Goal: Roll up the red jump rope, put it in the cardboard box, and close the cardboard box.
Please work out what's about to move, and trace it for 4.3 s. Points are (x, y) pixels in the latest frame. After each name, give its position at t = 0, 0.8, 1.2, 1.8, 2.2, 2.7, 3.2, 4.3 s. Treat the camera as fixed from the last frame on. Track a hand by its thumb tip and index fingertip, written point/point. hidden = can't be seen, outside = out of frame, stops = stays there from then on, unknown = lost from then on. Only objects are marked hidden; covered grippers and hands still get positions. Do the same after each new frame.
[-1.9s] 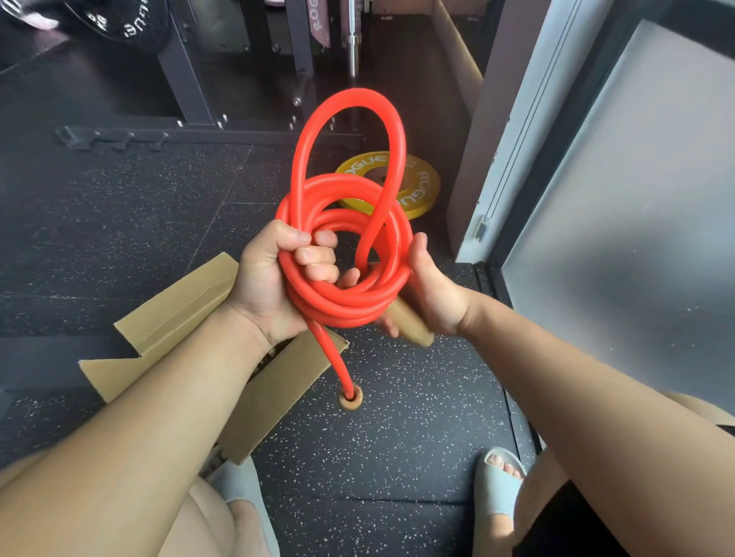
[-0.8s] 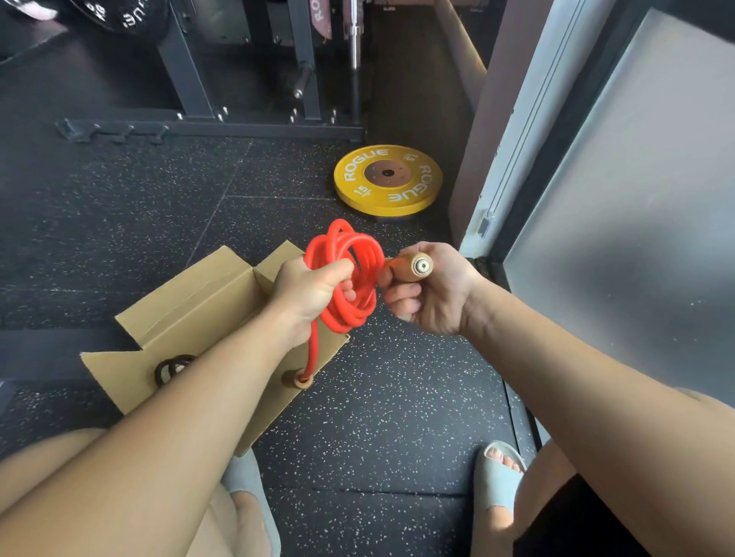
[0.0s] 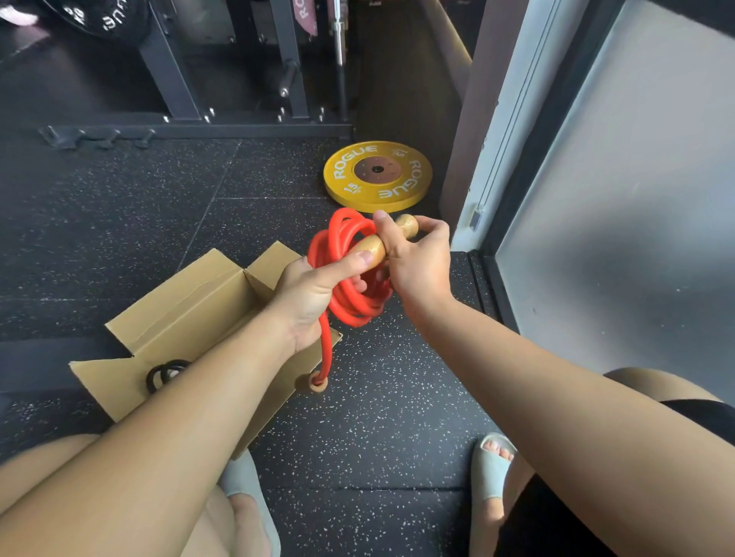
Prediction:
red jump rope with wooden handles: (350, 269) (332, 293) (328, 275) (351, 271) (344, 259) (345, 255) (334, 251) (335, 265)
left hand: (370, 260)/(364, 258) (354, 297)/(347, 281) (328, 283)/(329, 268) (353, 275)/(341, 269) (334, 265)/(337, 253) (331, 267)/(338, 255) (318, 268)/(327, 255) (310, 264)/(312, 268)
right hand: (378, 213)/(409, 225) (324, 273)/(370, 243) (355, 272)/(361, 226) (349, 262)/(384, 234) (339, 257)/(385, 187) (398, 229)/(320, 257) (406, 220)/(368, 225) (378, 299)/(369, 291)

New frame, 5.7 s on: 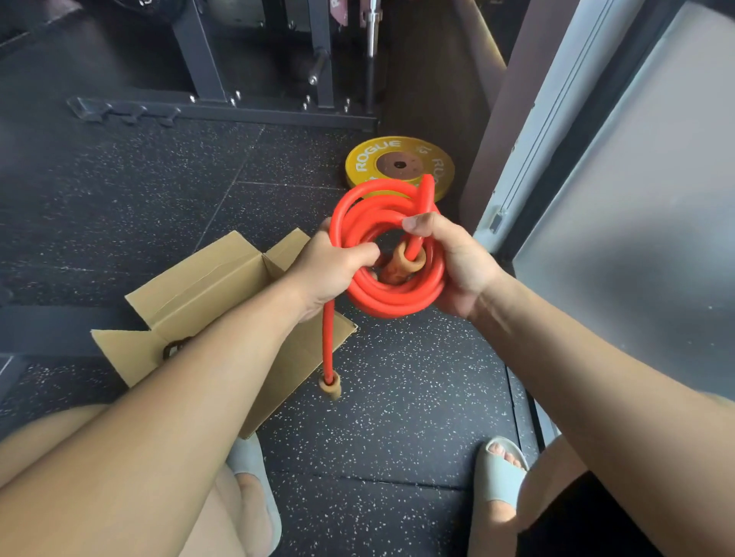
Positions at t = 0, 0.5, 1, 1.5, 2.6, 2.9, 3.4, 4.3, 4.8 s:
red jump rope with wooden handles: (388, 247) (417, 228) (415, 242) (395, 263) (448, 199) (446, 209) (417, 236) (412, 247) (380, 305)
left hand: (373, 259)/(374, 246) (367, 292)/(376, 286) (300, 240)/(305, 235) (275, 185)/(288, 194) (338, 314)/(328, 298) (315, 292)/(309, 273) (296, 215)/(287, 209) (360, 237)/(380, 242) unknown
right hand: (396, 232)/(380, 225) (436, 206)/(417, 199) (436, 221)/(415, 217) (409, 250)/(395, 247) (488, 180)/(435, 174) (482, 188)/(430, 186) (438, 220)/(409, 220) (433, 218)/(387, 237) (377, 280)/(383, 241)

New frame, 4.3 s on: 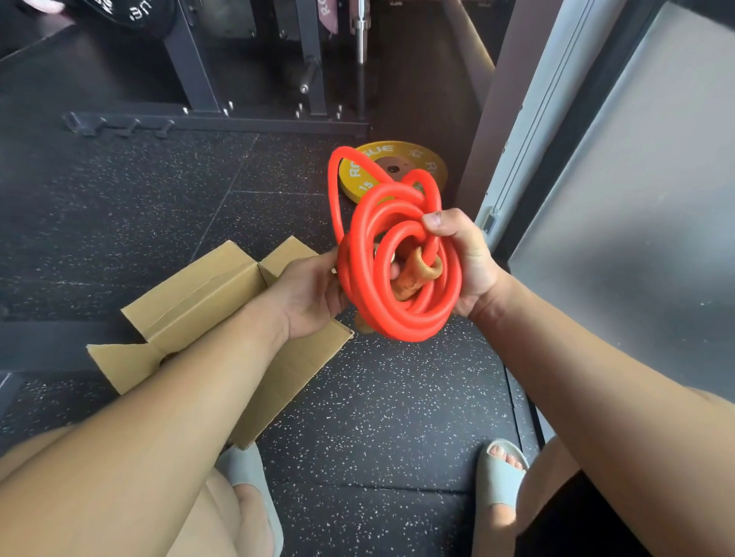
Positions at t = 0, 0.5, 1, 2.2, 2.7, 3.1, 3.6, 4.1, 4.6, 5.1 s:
red jump rope with wooden handles: (400, 255) (368, 314) (381, 280) (396, 251) (402, 266) (413, 272) (410, 271) (411, 264) (413, 261) (377, 301)
right hand: (416, 227)/(373, 246) (364, 289)/(370, 249) (377, 262)/(400, 226) (398, 227)/(424, 222) (399, 247)/(413, 243) (401, 251)/(425, 230) (412, 251)/(404, 245) (409, 243)/(394, 249) (417, 241)/(417, 248) (380, 275)/(371, 269)

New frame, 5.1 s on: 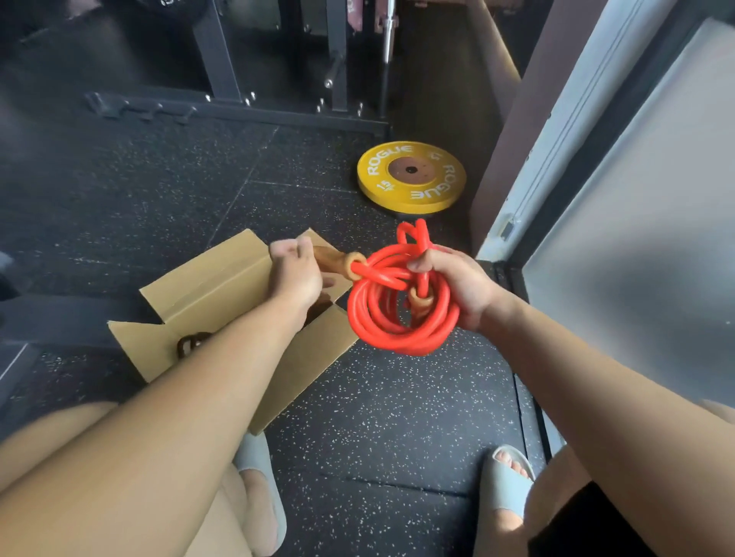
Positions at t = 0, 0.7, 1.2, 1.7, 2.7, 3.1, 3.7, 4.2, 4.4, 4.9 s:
red jump rope with wooden handles: (402, 296) (256, 286) (270, 315) (265, 317) (261, 307) stops
left hand: (304, 233)/(319, 248) (229, 262)/(172, 245) (258, 312)/(236, 293) (262, 320)/(235, 308) (234, 341)/(202, 324) (237, 337)/(221, 321) (224, 337)/(208, 330) (187, 354)/(136, 340) (210, 319)/(171, 304) (237, 424)/(229, 349)
right hand: (410, 270)/(398, 264) (252, 270)/(281, 257) (260, 286)/(279, 287) (263, 277)/(274, 284) (265, 302)/(279, 288) (280, 316)/(288, 304) (287, 315)/(294, 309) (310, 316)/(327, 292) (309, 305)/(338, 274) (288, 328)/(300, 324)

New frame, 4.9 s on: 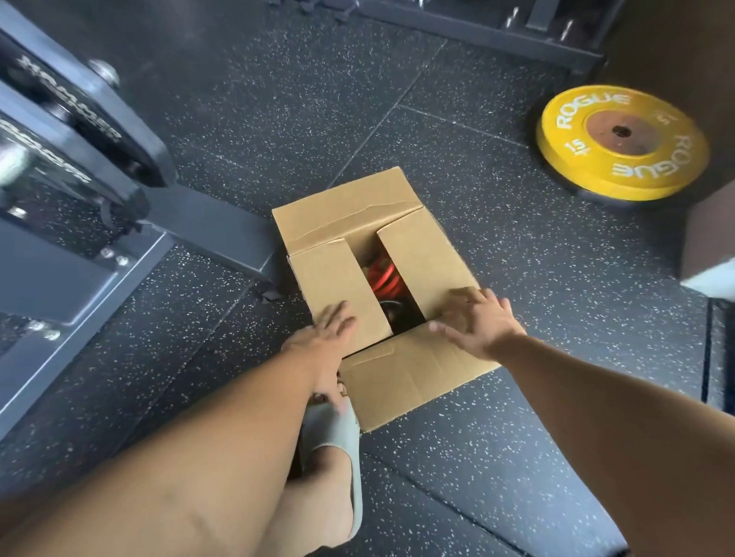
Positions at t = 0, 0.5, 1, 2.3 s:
brown cardboard box: (385, 289) (377, 277) (371, 274) (378, 280)
left hand: (347, 408)/(354, 312) (336, 343)/(326, 347) (349, 298)/(286, 259) (366, 293)/(360, 269)
right hand: (435, 318)/(440, 309) (497, 228)/(486, 255) (432, 293)/(464, 259) (428, 281)/(419, 253)

